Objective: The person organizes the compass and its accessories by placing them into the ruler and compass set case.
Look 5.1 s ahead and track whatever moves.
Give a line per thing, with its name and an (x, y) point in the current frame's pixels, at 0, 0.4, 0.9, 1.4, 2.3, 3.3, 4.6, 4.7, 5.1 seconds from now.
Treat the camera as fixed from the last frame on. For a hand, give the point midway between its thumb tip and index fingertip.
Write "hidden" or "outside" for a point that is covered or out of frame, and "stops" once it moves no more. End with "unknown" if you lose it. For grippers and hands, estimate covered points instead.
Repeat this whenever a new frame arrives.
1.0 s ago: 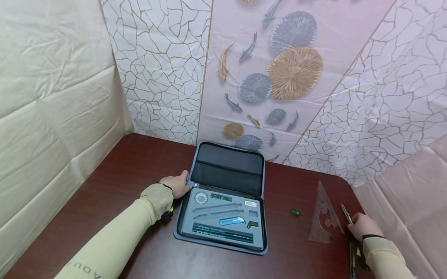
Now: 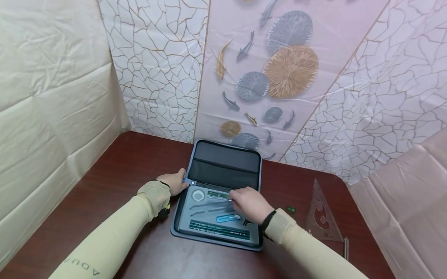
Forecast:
silver drawing compass: (219, 201) (213, 204) stops
right hand: (236, 200) (224, 203) (223, 207) (235, 201) (238, 200) (231, 202) (235, 199) (237, 200) (237, 204)

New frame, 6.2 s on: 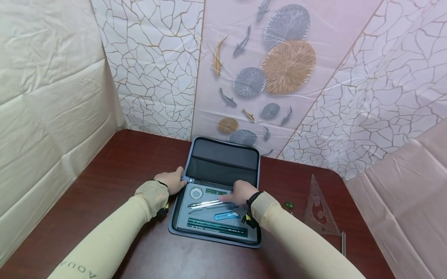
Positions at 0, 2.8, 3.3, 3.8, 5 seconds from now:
slim silver divider compass: (344, 244) hidden (346, 258) (342, 254) (269, 185)

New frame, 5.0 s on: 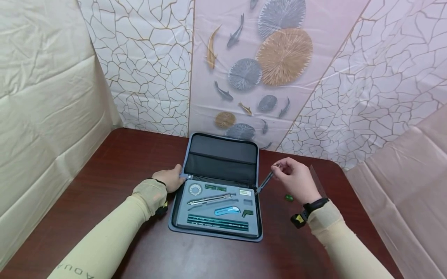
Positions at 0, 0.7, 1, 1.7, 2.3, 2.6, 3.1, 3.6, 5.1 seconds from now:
slim silver divider compass: (267, 180) (256, 170) (239, 173) (210, 206) (210, 206) (211, 205) stops
right hand: (276, 169) (255, 179) (250, 184) (227, 205) (227, 201) (232, 199) (230, 193) (229, 194) (291, 197)

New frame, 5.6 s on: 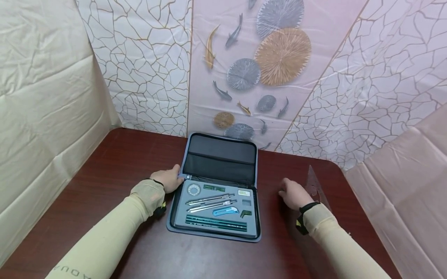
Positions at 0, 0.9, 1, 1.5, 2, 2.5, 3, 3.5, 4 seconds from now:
small green pencil sharpener: (274, 195) (249, 192) (247, 196) (246, 201) stops
right hand: (283, 190) (255, 191) (253, 194) (252, 200) (253, 202) (252, 201) (253, 201) (253, 201) (291, 185)

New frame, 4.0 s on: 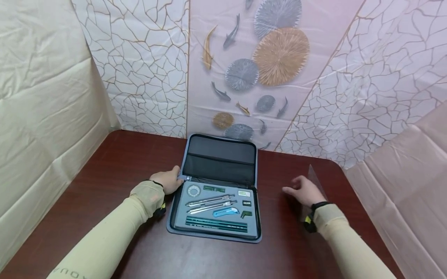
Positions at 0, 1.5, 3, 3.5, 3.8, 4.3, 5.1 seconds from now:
clear plastic triangle ruler: (316, 186) (307, 194) (247, 195) (247, 194) (248, 194) (250, 193) (257, 170)
left hand: (186, 176) (185, 176) (185, 176) (185, 177) (185, 176) (185, 177) (188, 167)
right hand: (291, 185) (315, 202) (260, 195) (274, 194) (265, 200) (267, 202) (284, 175)

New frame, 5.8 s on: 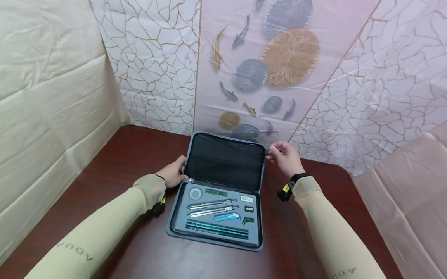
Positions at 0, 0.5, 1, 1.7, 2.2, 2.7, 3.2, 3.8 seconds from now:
clear plastic triangle ruler: (244, 151) (242, 153) (240, 157) (241, 156) (242, 157) (243, 159) (244, 160) (239, 170)
right hand: (274, 148) (269, 150) (266, 159) (266, 147) (266, 156) (270, 150) (266, 155) (265, 187)

